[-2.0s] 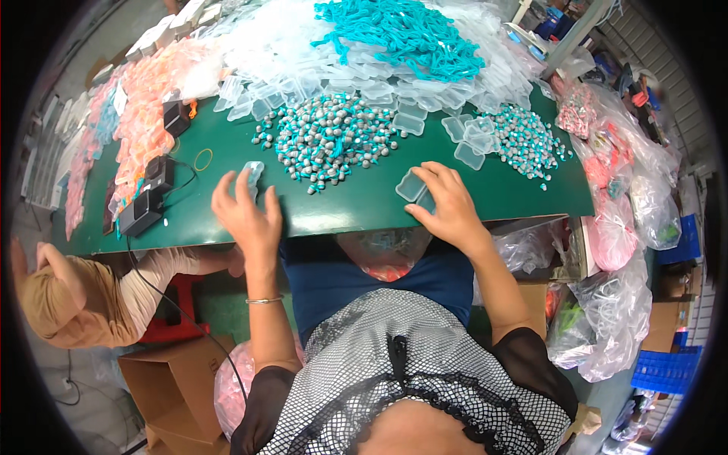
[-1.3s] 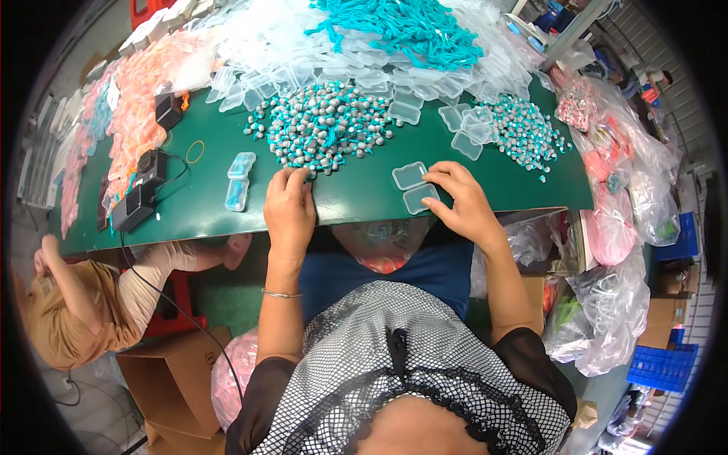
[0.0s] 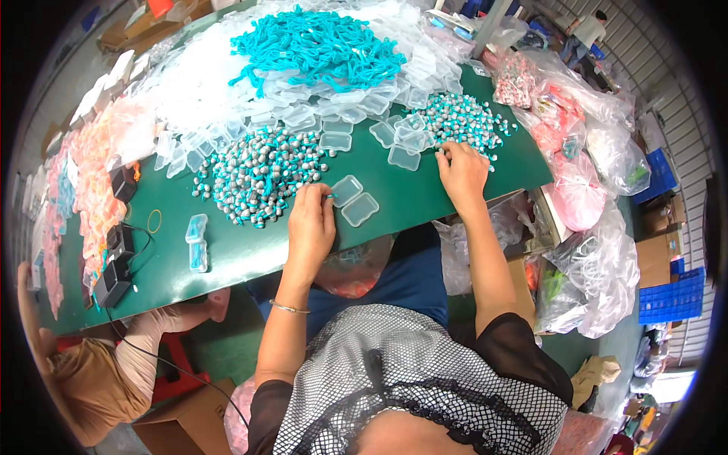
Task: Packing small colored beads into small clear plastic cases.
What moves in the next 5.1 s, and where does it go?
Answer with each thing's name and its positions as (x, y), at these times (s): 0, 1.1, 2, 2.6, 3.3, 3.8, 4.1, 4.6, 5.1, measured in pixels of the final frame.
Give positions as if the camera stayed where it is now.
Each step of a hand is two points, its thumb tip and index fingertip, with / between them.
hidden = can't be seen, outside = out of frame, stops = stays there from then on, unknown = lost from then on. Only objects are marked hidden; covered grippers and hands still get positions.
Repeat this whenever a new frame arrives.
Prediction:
clear plastic case: (353, 200) (356, 196) (357, 200) (357, 199) (356, 217) (239, 248) (232, 249) (222, 250) (222, 250)
clear plastic case: (337, 135) (337, 135) (337, 135) (337, 135) (337, 135) (360, 146) (363, 194) stops
teal cord bundle: hidden hidden (354, 167) (362, 207) hidden hidden hidden hidden hidden
gray and teal earplugs: (330, 197) (362, 212) (362, 215) (362, 215) hidden hidden hidden hidden hidden
left hand: (328, 200)/(326, 192) (360, 216)/(353, 207) (363, 227)/(349, 200) (361, 228)/(347, 201) (354, 230)/(345, 214) (244, 259)/(230, 246) (251, 236)/(238, 224) (331, 160)/(331, 159) (329, 216)/(331, 212)
right hand: (440, 155)/(443, 151) (376, 201)/(374, 199) (369, 173)/(364, 160) (369, 189)/(359, 174) (364, 224)/(355, 211) (373, 162)/(375, 156) (387, 215)/(385, 208) (448, 164)/(448, 157) (440, 157)/(442, 151)

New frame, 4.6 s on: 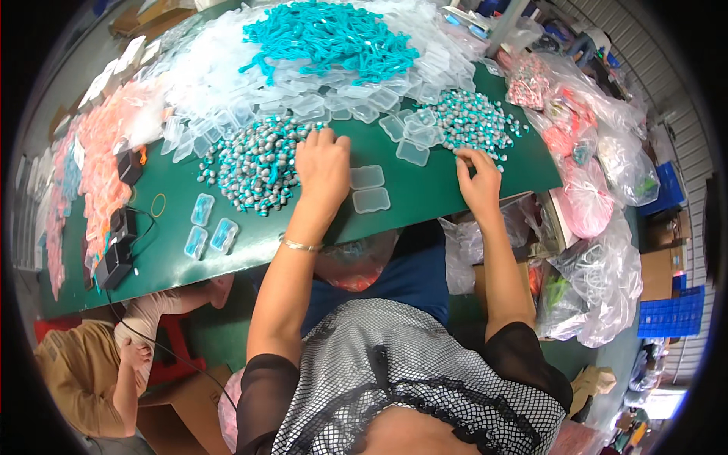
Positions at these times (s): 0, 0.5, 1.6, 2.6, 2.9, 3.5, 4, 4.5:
teal cord bundle: hidden hidden hidden hidden hidden (381, 82) (394, 112) (376, 191)
left hand: (340, 151)/(339, 150) (335, 207)/(337, 203) (367, 200)/(367, 194) (374, 213)/(364, 187) (373, 215)/(363, 189) unknown
right hand: (458, 162)/(459, 154) (450, 154)/(452, 148) (384, 199)/(387, 194) (375, 79)/(371, 76) (374, 83)/(369, 83) (386, 86)/(383, 80) (404, 112)/(395, 101) (389, 194)/(386, 184)

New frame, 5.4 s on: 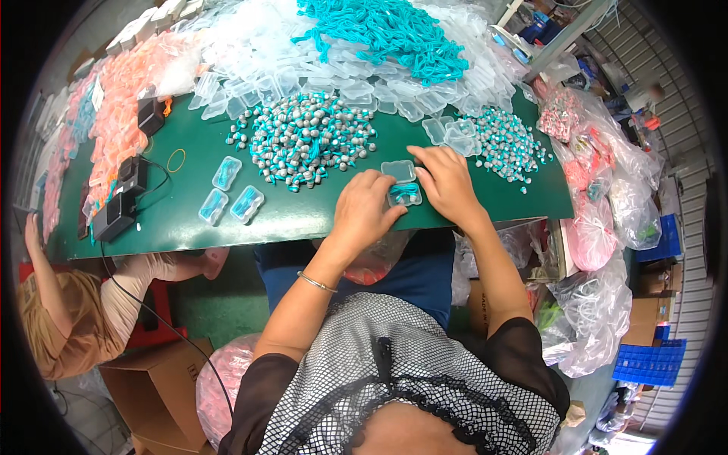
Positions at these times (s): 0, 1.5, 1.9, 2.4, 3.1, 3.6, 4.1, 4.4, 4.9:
clear plastic case: (402, 183) (230, 197) stops
clear plastic case: (457, 144) (438, 161) (423, 175) (420, 194) (406, 191) stops
gray and teal earplugs: hidden hidden hidden hidden hidden (421, 204) (407, 207) stops
left hand: (400, 209)/(393, 181) (241, 198)/(221, 185) (409, 190)/(404, 163) (388, 186)/(395, 162) (370, 179)/(373, 178) (396, 201)/(400, 191) (398, 211)/(400, 196) (399, 215)/(401, 187) (400, 219)/(400, 190)
right hand: (415, 172)/(410, 160) (433, 179)/(445, 163) (421, 193)/(428, 176) (424, 197)/(428, 172) (478, 167)/(482, 161) (423, 210)/(427, 201) (410, 214)/(411, 204) (411, 214)/(414, 206) (415, 209)/(418, 204)

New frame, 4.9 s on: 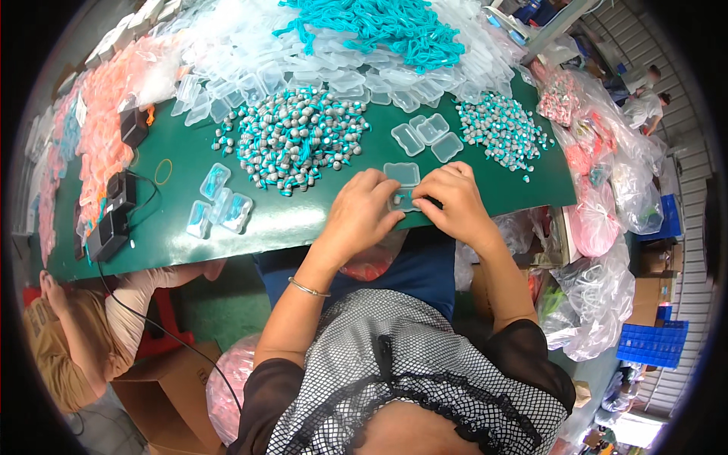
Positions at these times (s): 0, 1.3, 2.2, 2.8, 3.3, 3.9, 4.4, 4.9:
clear plastic case: (403, 185) (401, 186) (401, 186) (406, 184) (400, 197) (396, 199) (411, 202) (398, 205)
teal cord bundle: hidden (432, 65) (400, 194) (412, 192) hidden hidden hidden hidden
left hand: (399, 215)/(398, 185) (395, 215)/(393, 188) (397, 212)/(394, 183) (398, 212)/(396, 187) (385, 203)/(387, 180) (384, 206)/(380, 195) (401, 209)/(391, 199) (393, 213)/(384, 198)
right hand: (415, 204)/(417, 199) (440, 72)/(439, 65) (416, 201)/(414, 191) (419, 176)/(414, 157) (401, 209)/(403, 190) (393, 208)/(394, 193) (409, 207)/(406, 193) (403, 211)/(399, 190)

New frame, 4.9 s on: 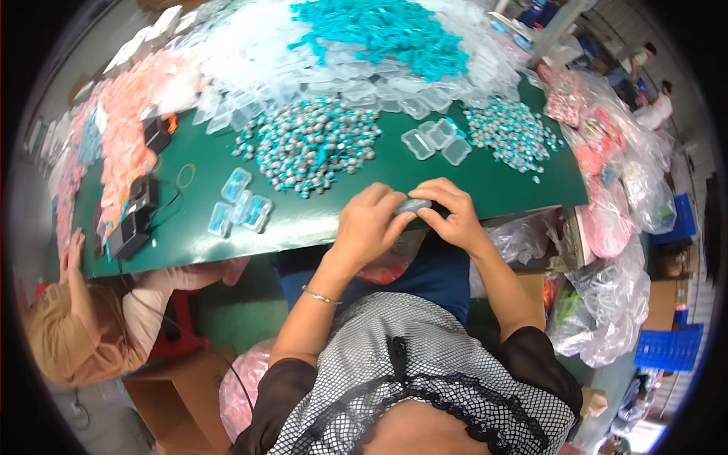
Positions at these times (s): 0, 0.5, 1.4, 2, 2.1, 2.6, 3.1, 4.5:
clear plastic case: (413, 206) (229, 189) (218, 186) stops
clear plastic case: (449, 142) (449, 142) (439, 176) (424, 173) (420, 177) (414, 185) (413, 184) (419, 186)
gray and teal earplugs: hidden hidden hidden hidden hidden (367, 196) (396, 195) (421, 202)
left hand: (409, 214)/(400, 199) (232, 188)/(218, 181) (366, 174)/(369, 165) (374, 161)/(374, 160) (370, 173)/(371, 170) (369, 199)/(366, 191) (392, 201)/(387, 193) (418, 214)/(412, 186)
right hand: (419, 213)/(414, 192) (426, 210)/(422, 199) (445, 190)/(443, 184) (446, 182)/(440, 176) (442, 186)/(439, 180) (408, 209)/(413, 204) (453, 177)/(453, 170) (468, 140)/(471, 135)

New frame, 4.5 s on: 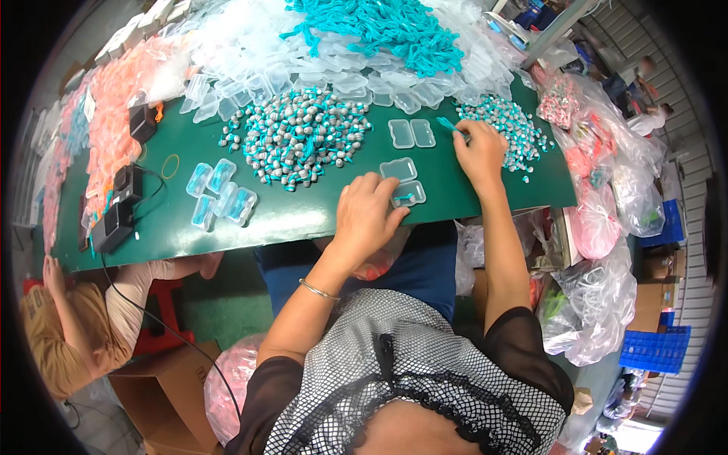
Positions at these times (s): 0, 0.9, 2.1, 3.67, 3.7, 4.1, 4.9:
clear plastic case: (404, 182) (402, 185) (313, 213) (261, 218) stops
clear plastic case: (412, 133) (412, 133) (412, 133) (412, 133) (412, 133) (412, 133) (401, 183)
teal cord bundle: (447, 124) (404, 193) hidden hidden hidden hidden hidden
gray and teal earplugs: hidden hidden hidden hidden hidden (365, 199) (400, 202)
left hand: (402, 210)/(396, 182) (398, 212)/(391, 183) (311, 227)/(300, 212) (360, 202)/(368, 193) (361, 203)/(370, 194) (364, 204)/(360, 195) (391, 203)/(390, 191)
right hand: (455, 137)/(458, 131) (413, 172)/(411, 158) (409, 172)/(409, 151) (472, 162)/(467, 156) (478, 158)/(474, 151) (465, 139)/(468, 137) (408, 203)/(411, 200)

